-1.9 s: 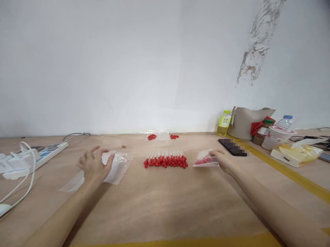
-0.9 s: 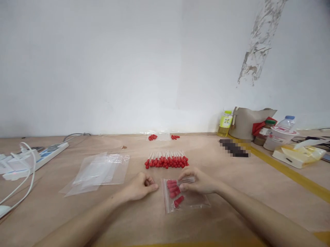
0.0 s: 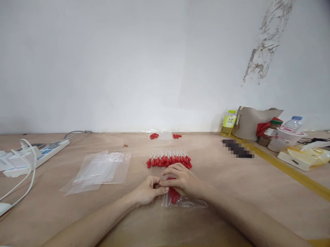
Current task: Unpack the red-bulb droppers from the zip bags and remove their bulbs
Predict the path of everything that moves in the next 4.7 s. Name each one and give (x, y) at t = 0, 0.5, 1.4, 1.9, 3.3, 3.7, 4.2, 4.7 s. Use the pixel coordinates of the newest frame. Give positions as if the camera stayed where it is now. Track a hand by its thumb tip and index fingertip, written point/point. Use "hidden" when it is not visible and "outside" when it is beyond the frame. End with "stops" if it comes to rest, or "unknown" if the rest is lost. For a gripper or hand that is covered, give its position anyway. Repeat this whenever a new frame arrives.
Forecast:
clear zip bag: (180, 196) (179, 197) (177, 190) (176, 188) stops
bunch of red-bulb droppers: (175, 196) (175, 197) (175, 193) (174, 190) (161, 181) (150, 183) (127, 184) (155, 155)
left hand: (172, 189)/(164, 194) (169, 186)/(161, 188) (165, 185)/(165, 185) (169, 191)/(171, 189) (154, 182)/(157, 183) (154, 190)/(153, 183) (139, 181)/(132, 186) (162, 152)/(160, 155)
right hand: (170, 183)/(161, 186) (170, 184)/(166, 187) (180, 181)/(178, 180) (185, 190)/(187, 186) (187, 192)/(187, 183) stops

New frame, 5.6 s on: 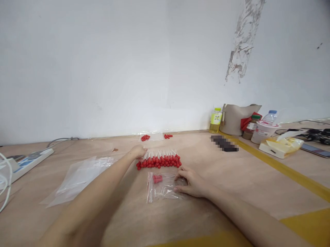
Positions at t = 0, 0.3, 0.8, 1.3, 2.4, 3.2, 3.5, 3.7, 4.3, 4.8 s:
small bunch of red-bulb droppers: (161, 178) (161, 178) (161, 178) (161, 178) (158, 184) (151, 188) (143, 188) (125, 183) (129, 158) (131, 161)
left hand: (150, 151)/(145, 155) (146, 154)/(142, 156) (145, 154)/(142, 158) (146, 176)/(145, 178) (155, 187)/(153, 189) (153, 189)/(151, 191) (149, 183)/(146, 186) (130, 180)/(129, 181) (132, 158)/(130, 159) (134, 157)/(133, 164)
right hand: (176, 191)/(176, 182) (176, 191)/(177, 182) (176, 191)/(177, 182) (176, 192)/(175, 177) (176, 191)/(171, 176) (175, 194)/(170, 179) (175, 193)/(172, 182) (176, 192)/(171, 176) (175, 207)/(165, 192) (170, 205)/(161, 185)

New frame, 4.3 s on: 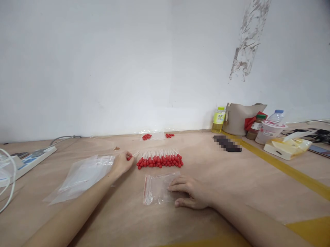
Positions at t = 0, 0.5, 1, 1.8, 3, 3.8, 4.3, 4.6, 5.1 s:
clear zip bag: (161, 189) (161, 187) (196, 182) (189, 152) stops
red-bulb glass dropper: hidden hidden hidden hidden (143, 163) (158, 174) (159, 174) (160, 177) (160, 179)
left hand: (134, 157)/(131, 158) (135, 156)/(134, 163) (136, 157)/(135, 164) (141, 159)/(140, 156) (150, 163)/(148, 159) (150, 176)/(154, 174) (156, 177)/(160, 173) (156, 178)/(156, 179) (154, 179)/(156, 182)
right hand: (177, 208)/(167, 192) (172, 206)/(162, 185) (209, 202)/(195, 182) (179, 162)/(179, 149) (172, 182)/(168, 176) (168, 180)/(166, 165) (165, 175)/(163, 176) (166, 176)/(165, 178) (168, 178)/(167, 180)

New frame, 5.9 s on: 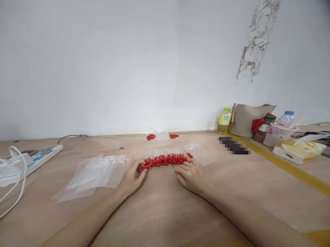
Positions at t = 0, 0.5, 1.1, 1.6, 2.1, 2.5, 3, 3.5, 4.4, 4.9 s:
red-bulb glass dropper: hidden hidden (133, 165) (136, 153) (166, 175) (165, 178) (164, 181) (136, 159) hidden hidden
red-bulb glass dropper: hidden hidden hidden hidden hidden hidden hidden hidden (138, 165) (140, 154)
left hand: (145, 170)/(147, 165) (142, 170)/(141, 170) (139, 165)/(135, 166) (135, 159)/(134, 158) (159, 178)/(161, 176) (163, 179)/(163, 180) (161, 180)/(159, 186) (136, 162)/(139, 157) (144, 166)/(143, 164) (138, 161)/(137, 160)
right hand: (178, 171)/(176, 173) (171, 185)/(171, 175) (172, 184)/(172, 174) (173, 180)/(173, 165) (173, 176)/(170, 173) (172, 178)/(171, 179) (172, 181)/(173, 183) (182, 169)/(178, 167) (172, 186)/(171, 172) (177, 175)/(175, 166)

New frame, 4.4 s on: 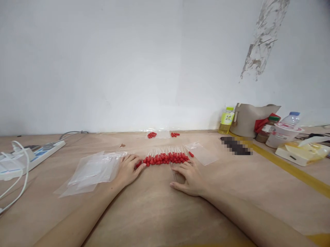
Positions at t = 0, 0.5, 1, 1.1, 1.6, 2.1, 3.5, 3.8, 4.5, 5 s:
red-bulb glass dropper: (138, 163) (140, 152) (166, 176) (167, 176) (166, 178) (165, 180) (136, 165) hidden hidden hidden
red-bulb glass dropper: hidden hidden hidden hidden hidden hidden hidden (151, 160) (154, 157) (166, 175)
left hand: (145, 164)/(143, 162) (138, 159)/(138, 157) (158, 178)/(160, 177) (158, 178)/(161, 177) (163, 179)/(163, 181) (160, 179)/(161, 183) (144, 163)/(144, 161) (157, 162)/(155, 158) (148, 164)/(150, 160) (156, 178)/(161, 177)
right hand: (172, 185)/(172, 171) (177, 174)/(176, 165) (175, 179)/(170, 170) (175, 177)/(171, 173) (174, 179)/(172, 181) (175, 180)/(174, 184) (175, 184)/(173, 174) (176, 180)/(175, 172) (181, 170)/(182, 153) (174, 176)/(169, 171)

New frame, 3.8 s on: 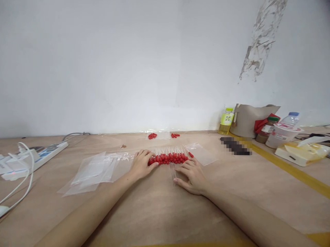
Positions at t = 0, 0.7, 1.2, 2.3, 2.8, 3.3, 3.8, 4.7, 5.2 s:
red-bulb glass dropper: (151, 161) (154, 158) (166, 174) (165, 180) (144, 160) (138, 158) hidden hidden hidden
red-bulb glass dropper: hidden hidden hidden hidden hidden hidden hidden (149, 155) (160, 168)
left hand: (157, 162)/(156, 158) (148, 164)/(150, 160) (156, 178)/(161, 176) (161, 181)/(163, 184) (143, 165)/(149, 160) (138, 160)/(137, 155) (143, 159)/(141, 159) (146, 157)/(145, 161) (155, 172)/(154, 174)
right hand: (175, 180)/(174, 172) (180, 170)/(181, 153) (174, 176)/(169, 171) (174, 180)/(174, 182) (184, 169)/(180, 169) (177, 185)/(176, 174) (179, 190)/(173, 164) (178, 192)/(176, 161) (175, 187)/(175, 161)

